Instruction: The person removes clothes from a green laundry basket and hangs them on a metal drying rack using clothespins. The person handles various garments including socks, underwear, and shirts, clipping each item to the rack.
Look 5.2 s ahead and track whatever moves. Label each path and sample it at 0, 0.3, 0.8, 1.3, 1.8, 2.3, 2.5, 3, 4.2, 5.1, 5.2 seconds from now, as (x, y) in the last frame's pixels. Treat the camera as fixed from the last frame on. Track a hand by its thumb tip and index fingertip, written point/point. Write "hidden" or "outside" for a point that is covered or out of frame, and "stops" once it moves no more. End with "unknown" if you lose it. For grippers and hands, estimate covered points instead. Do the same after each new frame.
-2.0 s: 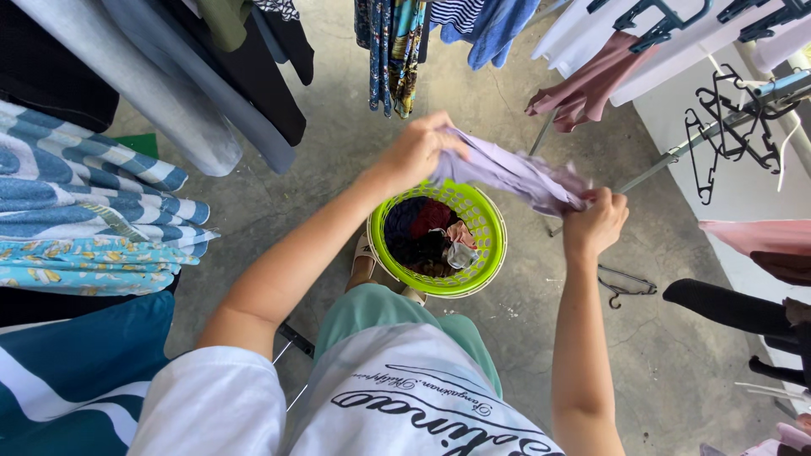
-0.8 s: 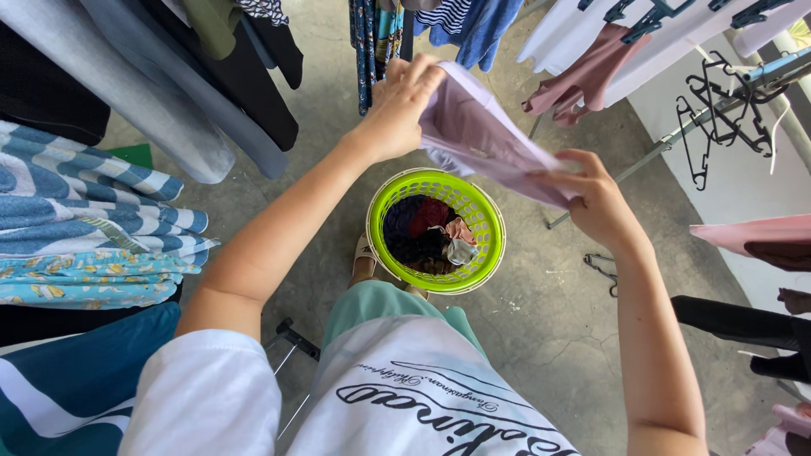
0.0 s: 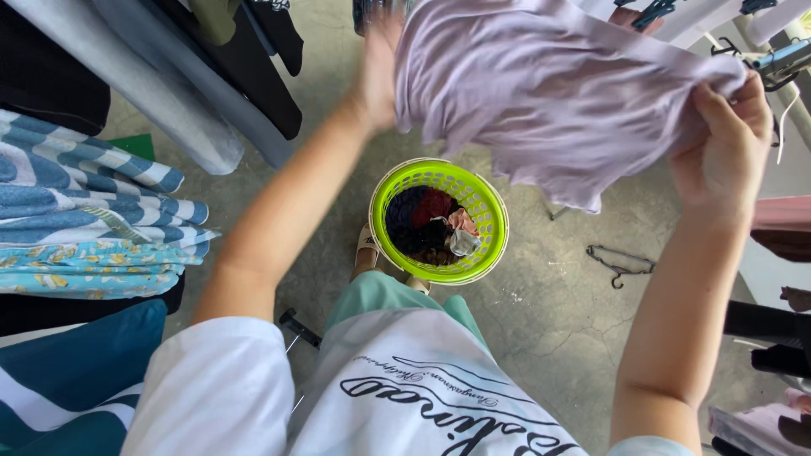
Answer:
lavender underwear: (551, 95) (506, 152) (525, 143) (533, 76) (512, 5) outside outside outside (549, 21) (531, 24) (529, 24)
pink underwear: (463, 222) (463, 222) (463, 222) (463, 222) (463, 222) (463, 222) (463, 222) (463, 222) (463, 222) (484, 243) (482, 235)
dark teal clip hanger: (649, 13) (649, 13) (649, 13) (649, 13) outside outside outside outside hidden hidden hidden
left hand: (386, 9)/(444, 19) (451, 118)/(503, 134) (389, 119)/(427, 141) (495, 137)/(507, 142) (516, 92)/(514, 87) (543, 39)/(541, 42) (544, 31)/(539, 29) (540, 40)/(541, 39) (511, 103)/(500, 93) (431, 242)/(428, 242) (435, 238)/(435, 235)
right hand: (697, 105)/(708, 88) (571, 163)/(605, 128) (527, 164)/(515, 169) (577, 142)/(556, 145) (563, 8)/outside outside outside outside unknown

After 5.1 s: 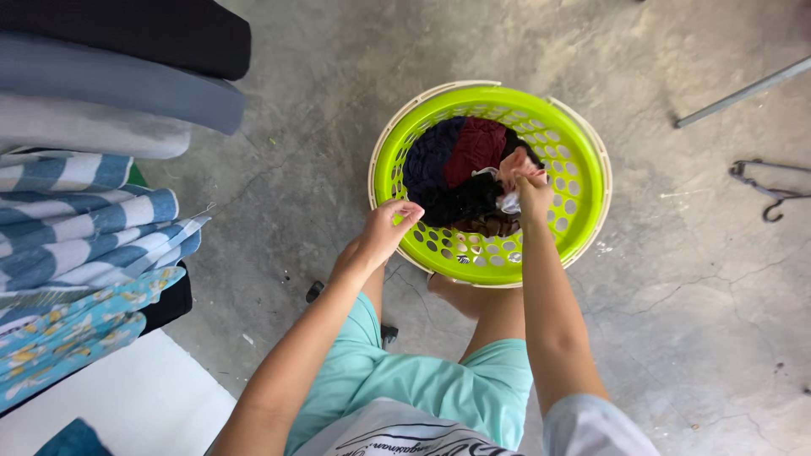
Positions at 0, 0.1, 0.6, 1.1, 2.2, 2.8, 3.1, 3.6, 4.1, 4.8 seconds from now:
pink underwear: (520, 168) (512, 167) (527, 298) outside (460, 289) (539, 223) (447, 264) (437, 301) (482, 246) (475, 181)
left hand: (420, 212)/(418, 208) (423, 210)/(425, 203) (454, 240)/(458, 227) outside unknown
right hand: (516, 176)/(514, 178) (522, 180)/(525, 180) (652, 323)/(635, 268) (754, 259)/(695, 220) (643, 250)/(604, 222) (720, 291)/(700, 178) (566, 449)/(550, 326) (603, 272)/(551, 275) (597, 370)/(530, 301) (595, 238)/(564, 215)

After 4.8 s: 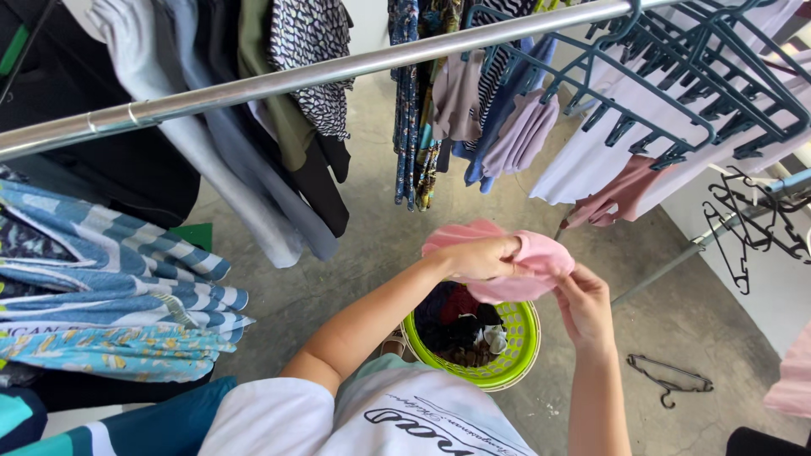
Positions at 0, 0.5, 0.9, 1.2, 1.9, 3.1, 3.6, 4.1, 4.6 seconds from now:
pink underwear: (513, 263) (535, 238) (529, 210) (562, 180) (534, 191) hidden (523, 169) stops
black lace underwear: (452, 333) (452, 333) (452, 333) (452, 333) (452, 333) (469, 332) (478, 292) (507, 289) (498, 295)
dark teal clip hanger: (589, 76) (589, 76) (606, 102) (607, 102) (642, 159) stops
left hand: (532, 270)/(535, 255) (524, 214)/(522, 206) (546, 189)/(552, 186) (569, 163)/(574, 162) (516, 236)/(521, 225) (439, 325)/(440, 317) (464, 318)/(464, 292) (464, 300)/(461, 294) (471, 300)/(470, 290)
right hand: (561, 269)/(550, 265) (572, 218)/(583, 215) (572, 144)/(607, 118) (585, 135)/(607, 134) (570, 212)/(575, 190) (484, 340)/(483, 333) (498, 316)/(492, 305) (562, 289)/(563, 272) (548, 284)/(539, 276)

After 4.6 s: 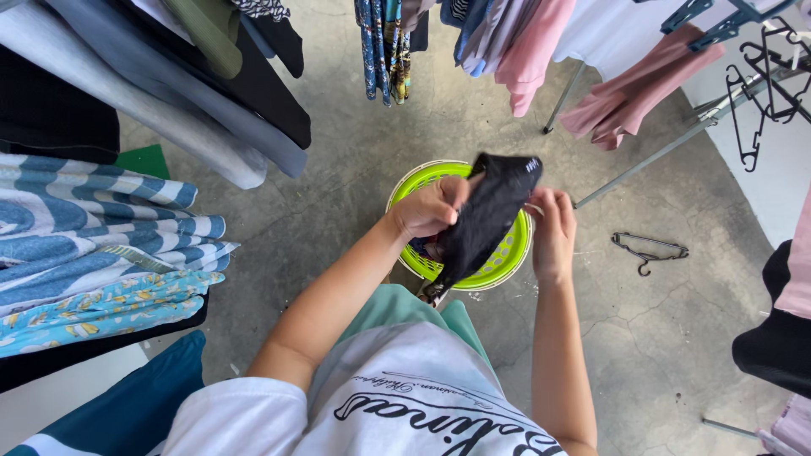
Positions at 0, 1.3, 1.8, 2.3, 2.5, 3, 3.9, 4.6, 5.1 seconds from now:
black lace underwear: (485, 215) (481, 216) (484, 143) (451, 80) (456, 81) (469, 60) (463, 57) hidden hidden
brown underwear: (460, 257) (460, 257) (460, 257) (460, 257) (460, 257) (460, 257) (460, 257) (469, 254) (460, 232)
dark teal clip hanger: (716, 19) (716, 19) (716, 19) outside outside outside hidden hidden hidden
left hand: (454, 223)/(452, 210) (482, 212)/(497, 201) (465, 119)/(460, 110) (464, 65)/(459, 60) (462, 39)/(464, 39) (470, 23)/(471, 25) (461, 69)/(446, 55) (418, 232)/(417, 229) (428, 234)/(429, 227)
right hand: (545, 196)/(535, 187) (547, 200)/(533, 205) (513, 101)/(522, 108) unknown

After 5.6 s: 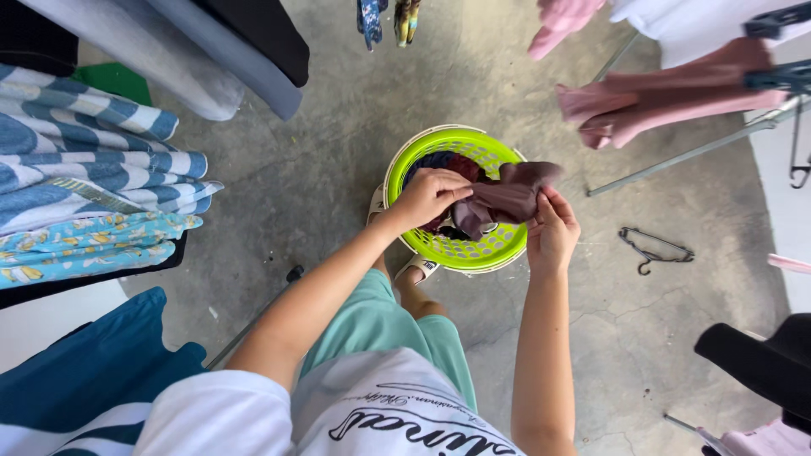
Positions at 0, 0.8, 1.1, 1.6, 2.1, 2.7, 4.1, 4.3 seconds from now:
brown underwear: (504, 199) (461, 179) (499, 146) (508, 72) (540, 179) (561, 165) (615, 111) (606, 104)
dark teal clip hanger: (779, 63) (779, 63) (779, 63) (779, 63) (779, 63) (779, 63) outside outside
left hand: (471, 193)/(469, 188) (468, 138)/(491, 152) (522, 106)/(527, 120) (592, 81)/(599, 21) (543, 107)/(550, 153) (570, 101)/(577, 125) (652, 83)/(635, 80) (654, 58)/(652, 59)
right hand: (544, 197)/(547, 186) (604, 149)/(652, 103) (571, 147)/(542, 143) (508, 152)/(535, 104) (567, 171)/(581, 114) (620, 165)/(607, 155) (748, 78)/outside (774, 38)/outside

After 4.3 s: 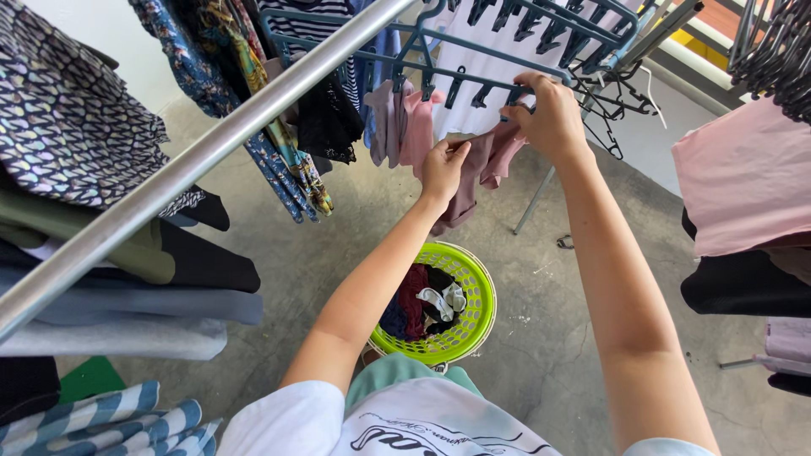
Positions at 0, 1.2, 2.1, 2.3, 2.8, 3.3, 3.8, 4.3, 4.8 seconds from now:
brown underwear: (466, 177) (448, 207) stops
pair of white socks: (442, 301) (442, 301) (442, 301) (438, 281) (458, 286) (392, 301) (362, 311) (334, 335) (344, 328)
dark teal clip hanger: (418, 57) hidden hidden hidden hidden hidden hidden (455, 158) (455, 158)
left hand: (467, 144)/(468, 143) (426, 230)/(418, 224) (401, 326)/(395, 306) (399, 326)/(392, 306) (399, 329)/(392, 304) (411, 294)/(419, 300) (373, 288)/(378, 279) (387, 271)/(399, 256) (403, 295)/(401, 273)

